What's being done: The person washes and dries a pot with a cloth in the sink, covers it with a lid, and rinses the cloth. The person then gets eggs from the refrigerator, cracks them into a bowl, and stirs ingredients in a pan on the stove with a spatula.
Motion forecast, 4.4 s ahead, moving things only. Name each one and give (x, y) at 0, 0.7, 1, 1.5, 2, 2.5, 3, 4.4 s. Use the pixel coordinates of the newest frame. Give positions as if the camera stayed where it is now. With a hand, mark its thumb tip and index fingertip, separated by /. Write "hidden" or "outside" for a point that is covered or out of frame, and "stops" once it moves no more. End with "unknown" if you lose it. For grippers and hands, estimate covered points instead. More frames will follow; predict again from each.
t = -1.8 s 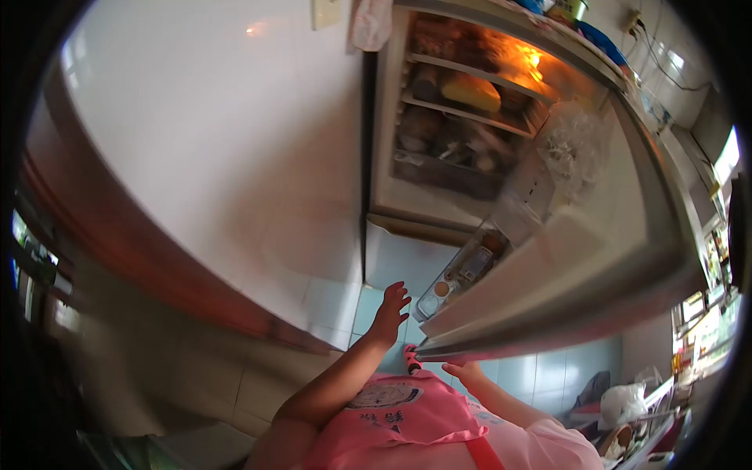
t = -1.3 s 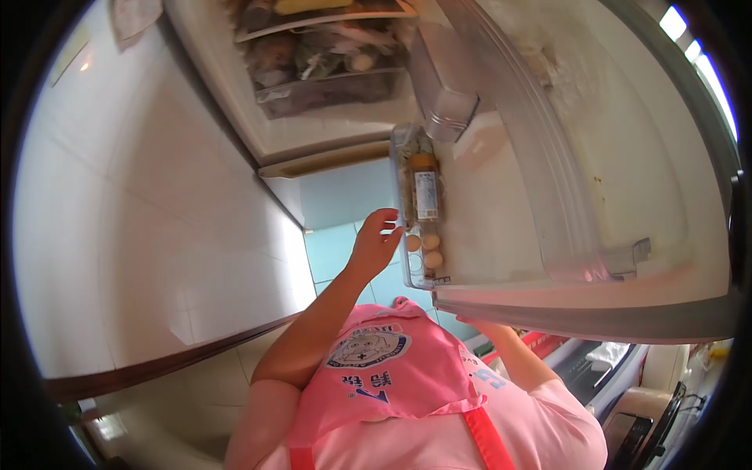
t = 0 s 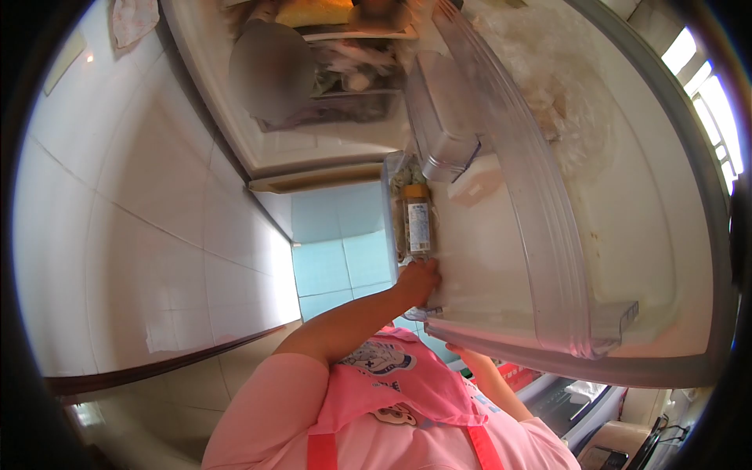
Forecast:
silver refrigerator door: hidden hidden hidden (538, 182) (372, 132) (570, 90) stops
pale egg: hidden hidden hidden hidden (336, 421) (331, 411) (365, 368) (595, 155)
pale egg: hidden (441, 287) (419, 273) (358, 369) (321, 430) (318, 420) (345, 380) (583, 132)
left hand: (424, 292)/(431, 284) (437, 296)/(446, 278) (420, 281)/(422, 264) (358, 381)/(354, 354) (318, 443)/(314, 414) (310, 432)/(311, 405) (338, 394)/(343, 361) (586, 132)/(582, 131)

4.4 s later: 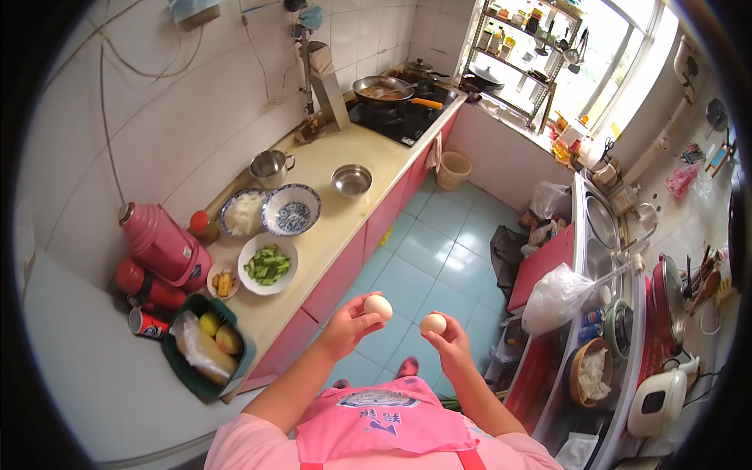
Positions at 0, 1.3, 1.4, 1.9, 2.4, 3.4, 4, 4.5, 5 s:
pale egg: (434, 324) (365, 145) (362, 148) (362, 138) (355, 153) (353, 154) (350, 156) stops
pale egg: (377, 309) (352, 155) (353, 157) (336, 168) (345, 164) hidden hidden hidden hidden
left hand: (378, 316)/(379, 295) (354, 153)/(345, 154) (355, 155)/(345, 157) (341, 165)/(329, 170) (348, 160)/(337, 167) (355, 155)/(346, 151) (352, 160)/(346, 159) stops
right hand: (428, 332)/(432, 313) (366, 143)/(362, 144) (363, 145)/(359, 145) (361, 140)/(358, 140) (357, 151)/(354, 148) (352, 145)/(352, 154) (354, 152)/(349, 154) (354, 158)/(348, 158) (355, 161)/(348, 160)

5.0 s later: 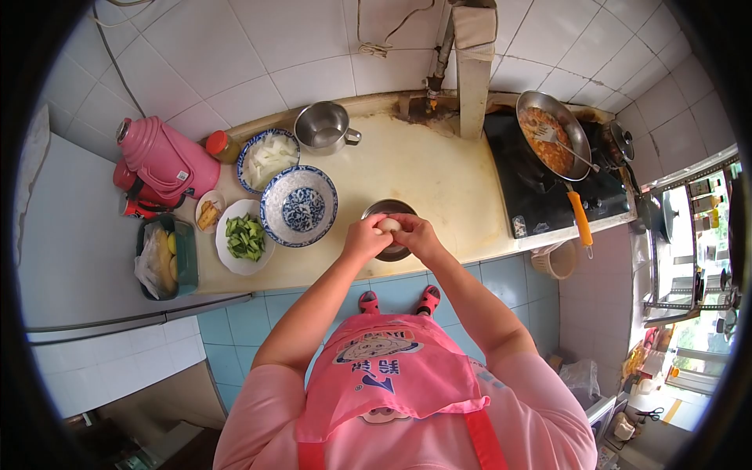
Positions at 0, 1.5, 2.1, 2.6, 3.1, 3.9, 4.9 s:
pale egg: (389, 224) (388, 223) (388, 224) (388, 225) (392, 227) (379, 224) (408, 233)
left hand: (389, 232)/(385, 216) (372, 231)/(385, 210) (369, 234)/(383, 209) (369, 238)/(375, 219) (372, 239)/(377, 218) (374, 235)/(365, 219) (377, 248)/(376, 245)
right hand: (391, 233)/(389, 218) (412, 233)/(399, 214) (410, 236)/(396, 215) (407, 234)/(399, 215) (405, 232)/(402, 215) (390, 219)/(379, 217) (415, 229)/(408, 221)

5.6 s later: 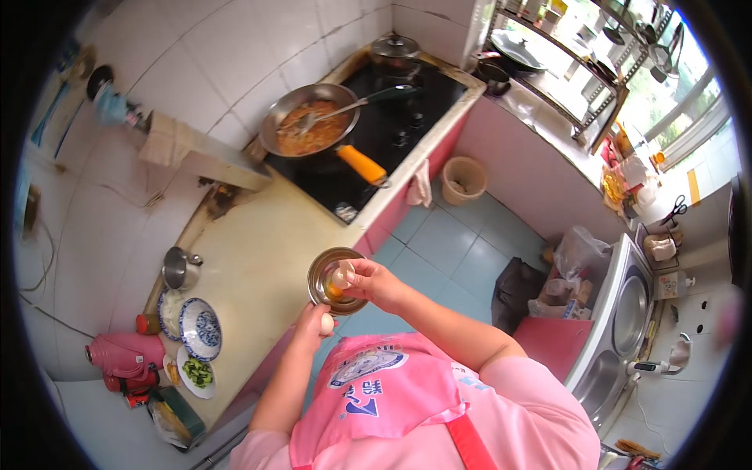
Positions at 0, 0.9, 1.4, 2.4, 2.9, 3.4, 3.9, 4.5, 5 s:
pale egg: (343, 276) (520, 132) (508, 83) (467, 53) (497, 78) hidden hidden hidden hidden
pale egg: (325, 323) (486, 172) (489, 116) (463, 90) (464, 93) (479, 102) (497, 81) (486, 72) (473, 74)
small steel bowl: (338, 281) (501, 148) (495, 94) (455, 69) stops
left hand: (327, 305)/(329, 300) (491, 160)/(488, 162) (490, 104)/(487, 107) (457, 81)/(454, 83) (453, 76)/(451, 89) (466, 86)/(468, 98) (479, 73)/(489, 85) (471, 74)/(468, 85) (454, 79)/(439, 82)
right hand: (349, 273)/(339, 264) (527, 129)/(516, 129) (513, 79)/(504, 80) (470, 49)/(465, 52) (499, 74)/(492, 76) (486, 110)/(484, 111) (504, 79)/(500, 74) (487, 75)/(485, 69) (474, 78)/(471, 69)

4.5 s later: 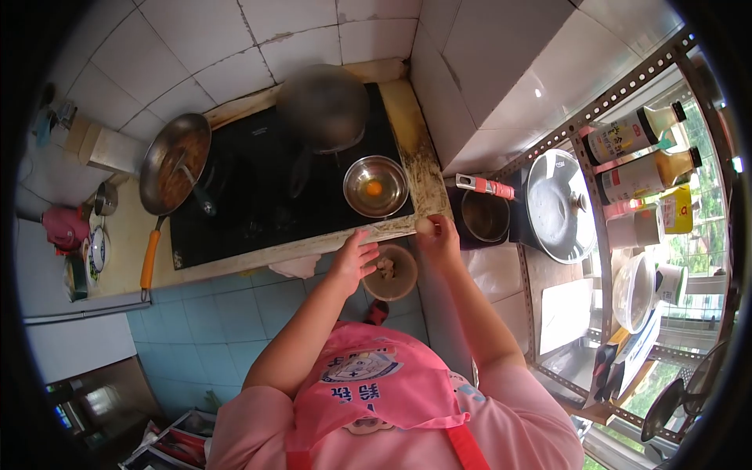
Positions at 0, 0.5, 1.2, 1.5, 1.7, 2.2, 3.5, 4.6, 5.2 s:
pale egg: (425, 227) (408, 211) (421, 179) (414, 191) (406, 172) (366, 184) stops
left hand: (358, 227)/(365, 230) (360, 203)/(347, 190) (354, 211)/(347, 196) (354, 208)/(344, 196) (344, 213)/(330, 200) (366, 191)/(366, 165) (365, 193)/(365, 178) (350, 189)/(359, 171) (351, 192)/(357, 173)
right hand: (419, 234)/(429, 220) (406, 216)/(414, 202) (417, 189)/(427, 173) (409, 198)/(419, 181) (408, 171)/(413, 166) (371, 172)/(370, 180) (369, 195)/(373, 180) (387, 193)/(373, 175) (385, 192)/(375, 174)

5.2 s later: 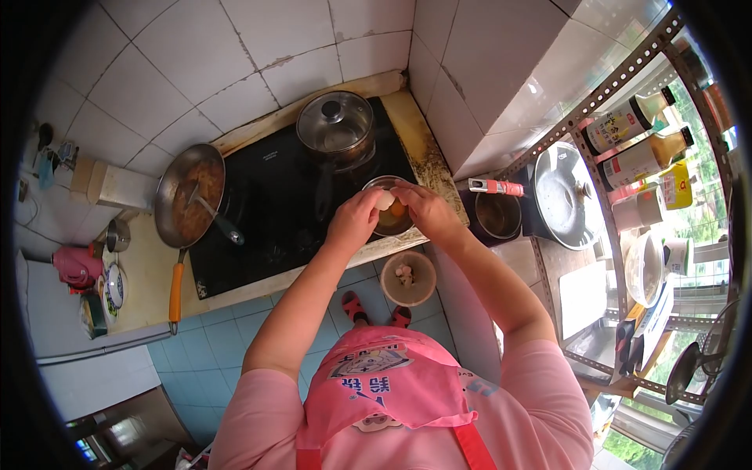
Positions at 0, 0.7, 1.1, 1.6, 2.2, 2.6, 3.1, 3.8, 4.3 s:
pale egg: (387, 200) (386, 197) (388, 197) (382, 196) (382, 206) (379, 213) (377, 211) (370, 202) (366, 202)
left hand: (376, 208)/(381, 190) (375, 208)/(381, 190) (370, 209)/(376, 189) (369, 210)/(379, 187) (374, 208)/(391, 198) (373, 210)/(384, 202) (372, 208)/(380, 197) (367, 213)/(363, 196) (369, 211)/(361, 198)

